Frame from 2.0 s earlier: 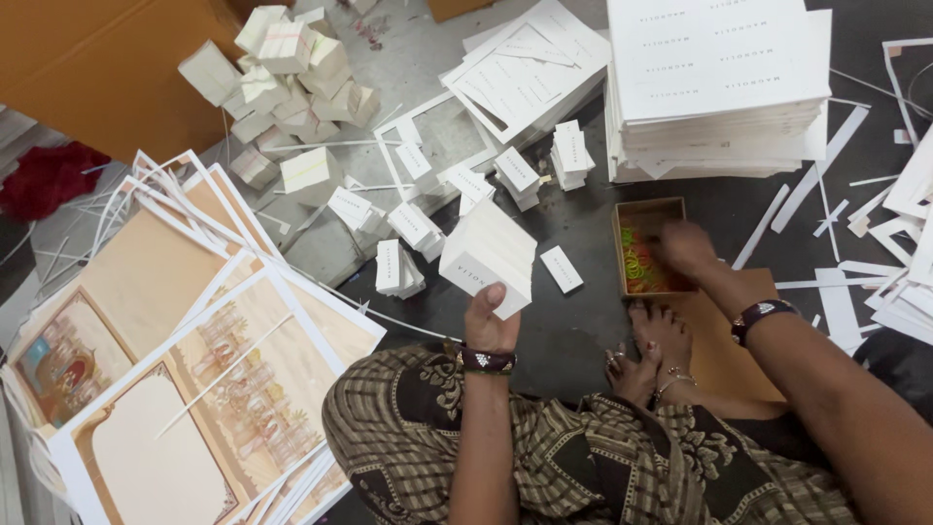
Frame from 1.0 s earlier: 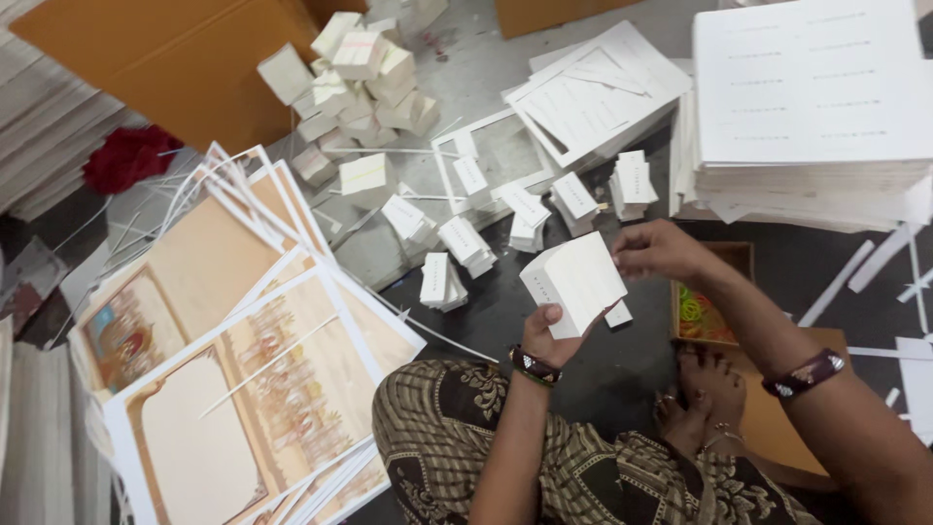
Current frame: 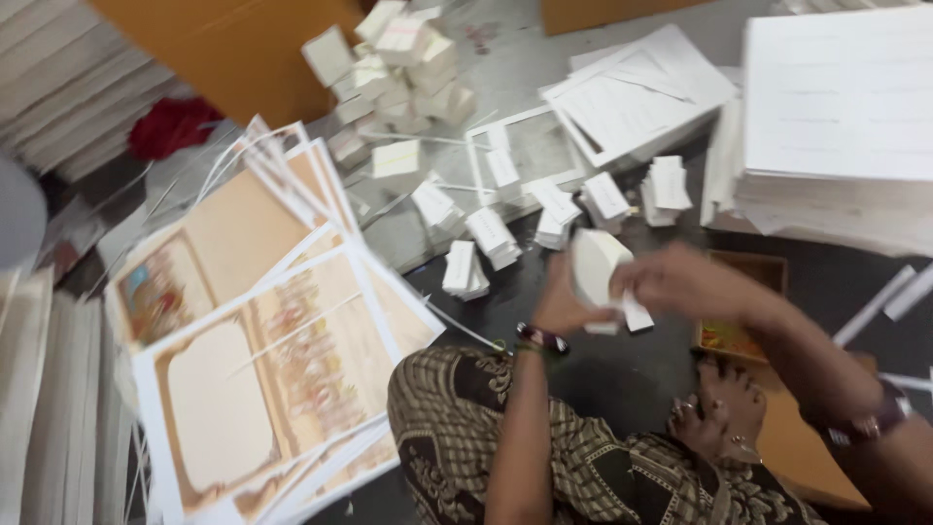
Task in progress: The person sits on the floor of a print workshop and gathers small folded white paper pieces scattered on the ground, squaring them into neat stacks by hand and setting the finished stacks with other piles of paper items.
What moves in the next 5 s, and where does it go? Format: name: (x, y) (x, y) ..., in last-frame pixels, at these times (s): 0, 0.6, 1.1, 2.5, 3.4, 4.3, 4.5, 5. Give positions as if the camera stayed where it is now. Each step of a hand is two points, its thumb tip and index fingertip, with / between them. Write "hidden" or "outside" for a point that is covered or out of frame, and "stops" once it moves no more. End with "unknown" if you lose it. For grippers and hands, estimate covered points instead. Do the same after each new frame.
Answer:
thick stack of white cards: (599, 271) (456, 231) (396, 150) hidden (394, 157) stops
small cardboard box of rubber bands: (739, 306) (739, 306) (739, 306) (739, 306) (776, 310) (744, 303) stops
left hand: (616, 313)/(575, 237) (494, 258)/(416, 225) (426, 163)/(367, 160) (469, 251)/(460, 253) (469, 253)/(460, 248) (460, 259)/(446, 258) stops
right hand: (639, 293)/(623, 302) (595, 340)/(579, 323) (595, 400)/(587, 370) (525, 327)/(522, 322) (813, 305)/(820, 299) (689, 286)/(696, 281) (691, 285)/(690, 274) (674, 282)/(684, 277)

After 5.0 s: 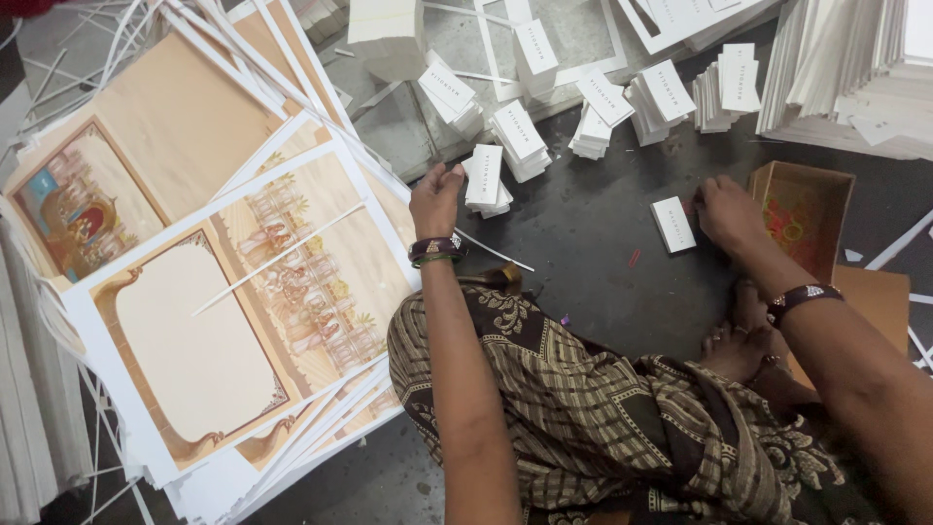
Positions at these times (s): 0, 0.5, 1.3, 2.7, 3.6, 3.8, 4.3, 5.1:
thick stack of white cards: (485, 179) (485, 179) (485, 179) (487, 190) (690, 199) (644, 191) (560, 212) (567, 200)
thin stack of white cards: (674, 225) (674, 225) (674, 225) (674, 225) (674, 225) (674, 225) (656, 214) (601, 212)
left hand: (461, 168)/(442, 166) (454, 169)/(437, 167) (457, 166)/(441, 167) (488, 181)/(507, 187) (662, 197)/(661, 193) (617, 186)/(621, 180) (541, 197)/(542, 189) (575, 202)/(551, 183)
right hand: (689, 197)/(699, 192) (666, 206)/(669, 197) (761, 187)/(775, 185) (483, 207)/(482, 200) (662, 215)/(643, 204) (657, 178)/(634, 179) (632, 230)/(671, 204) (605, 206)/(601, 188)

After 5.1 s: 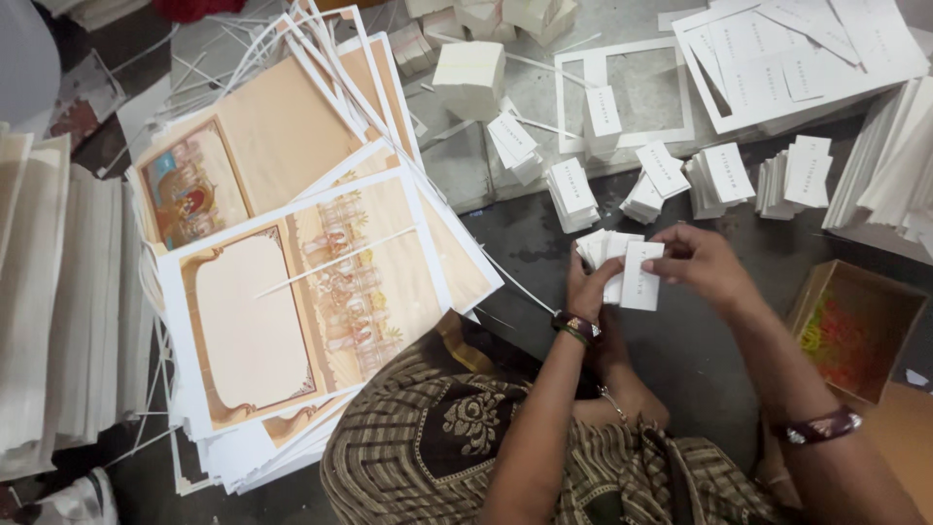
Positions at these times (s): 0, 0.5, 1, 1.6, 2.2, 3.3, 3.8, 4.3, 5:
thick stack of white cards: (606, 260) (606, 272) (597, 269) (651, 271) (644, 276) (653, 289) stops
thin stack of white cards: (641, 276) (614, 272) hidden hidden hidden hidden hidden hidden hidden
left hand: (620, 258)/(600, 234) (585, 258)/(611, 250) (592, 261)/(609, 242) (607, 240)/(651, 231) (620, 255)/(602, 242) (637, 269)/(623, 240) (616, 271)/(624, 255) (635, 273)/(633, 256) (632, 262)/(627, 241)
right hand: (649, 268)/(649, 250) (618, 264)/(623, 236) (599, 272)/(617, 220) (654, 284)/(645, 228) (656, 322)/(633, 247) (675, 287)/(687, 245) (675, 289)/(679, 251) (668, 282)/(672, 254) (644, 333)/(645, 260)

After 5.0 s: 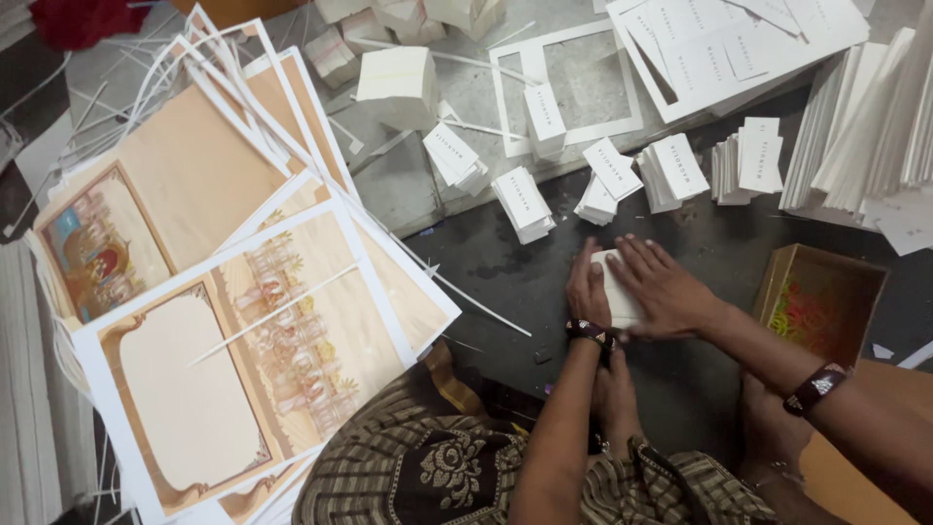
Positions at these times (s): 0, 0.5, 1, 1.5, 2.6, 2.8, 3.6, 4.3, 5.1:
thick stack of white cards: (618, 289) (610, 274) (626, 268) (658, 271) (661, 276) (663, 279) (645, 284) (625, 289) (600, 277)
left hand: (596, 257)/(590, 235) (531, 255)/(529, 229) (587, 256)/(581, 228) (670, 314)/(625, 227) (670, 321)/(636, 234) (671, 325)/(633, 240) (664, 309)/(643, 242) (618, 325)/(614, 247) (599, 311)/(579, 231)
right hand: (617, 327)/(610, 252) (618, 321)/(609, 232) (624, 301)/(641, 222) (666, 307)/(657, 224) (648, 338)/(662, 265) (674, 304)/(699, 230) (615, 306)/(635, 239) (671, 252)/(655, 236) (757, 278)/(749, 262)

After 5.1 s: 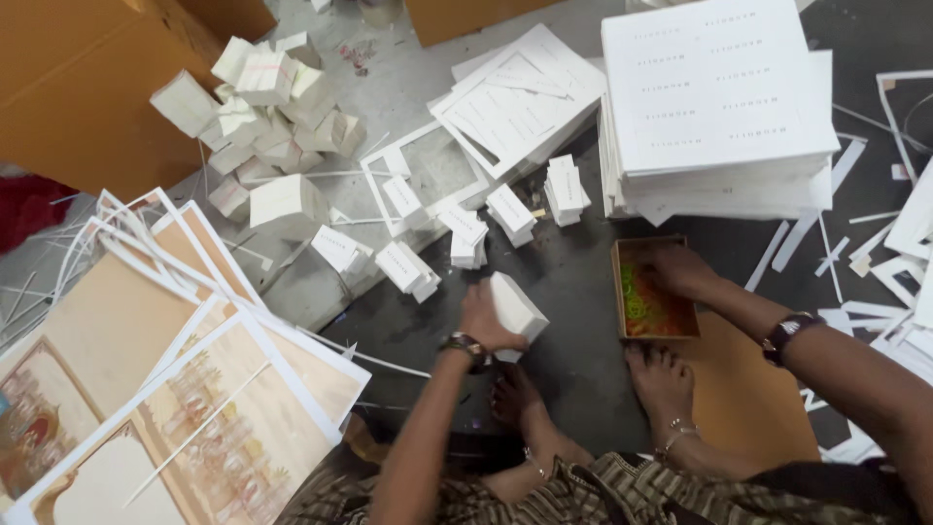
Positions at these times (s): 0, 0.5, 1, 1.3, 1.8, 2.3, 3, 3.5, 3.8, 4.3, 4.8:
thick stack of white cards: (515, 314) (480, 358) (514, 328) (499, 332) (539, 352) (442, 325) (432, 317) (278, 191) (290, 190) (271, 196) (271, 196)
green rubber band: hidden hidden (581, 265) (532, 282) (537, 267) (515, 297) (427, 310) hidden hidden hidden (266, 190)
left hand: (523, 344)/(486, 280) (474, 396)/(490, 350) (496, 359)/(519, 290) (482, 365)/(505, 295) (544, 402)/(529, 304) (487, 338)/(420, 273) (462, 315)/(407, 295) (324, 193)/(250, 204) (331, 192)/(256, 196) (352, 261)/(312, 256) (422, 264)/(439, 270)
right hand: (642, 276)/(633, 264) (634, 269)/(629, 262) (586, 257)/(583, 260) (539, 284)/(531, 276) (549, 233)/(553, 250) (561, 282)/(570, 290) (615, 366)/(613, 360) unknown

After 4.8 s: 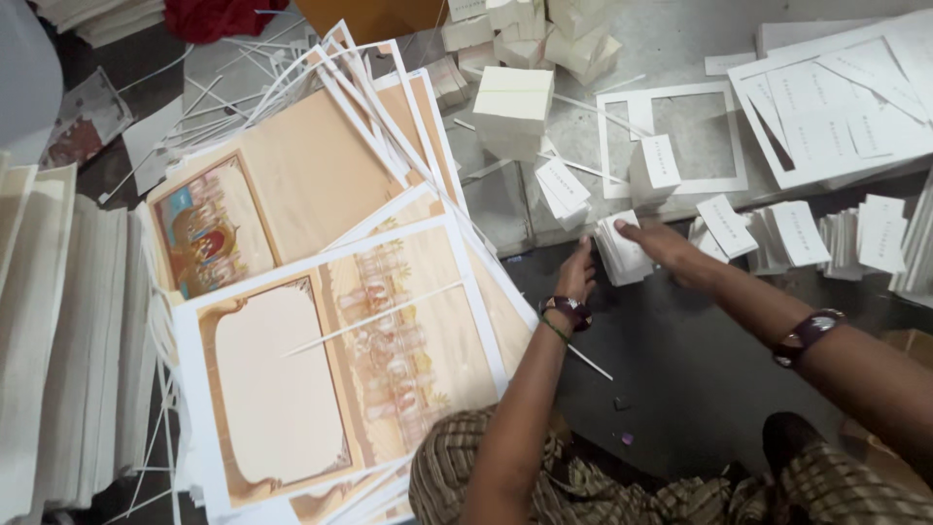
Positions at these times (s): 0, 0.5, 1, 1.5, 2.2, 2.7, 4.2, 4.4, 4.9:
thick stack of white cards: (622, 248) (613, 262) (595, 277) (654, 346) (672, 364) (679, 358) (699, 353) stops
thin stack of white cards: (726, 227) (726, 227) (726, 227) (726, 227) (726, 227) (726, 227) (723, 208) (732, 201) (772, 328)
left hand: (585, 230)/(586, 241) (588, 263)/(607, 265) (567, 266)/(592, 263) (547, 260)/(560, 258) (646, 340)/(628, 315) (648, 342)/(633, 314) (682, 330)/(677, 309) (682, 329)/(677, 308) (666, 324)/(661, 307)
right hand: (615, 220)/(620, 231) (601, 259)/(603, 262) (581, 290)/(598, 266) (659, 390)/(648, 300) (662, 394)/(641, 325) (665, 388)/(674, 311) (697, 232)/(755, 198) (707, 223)/(753, 210) (761, 293)/(734, 293)

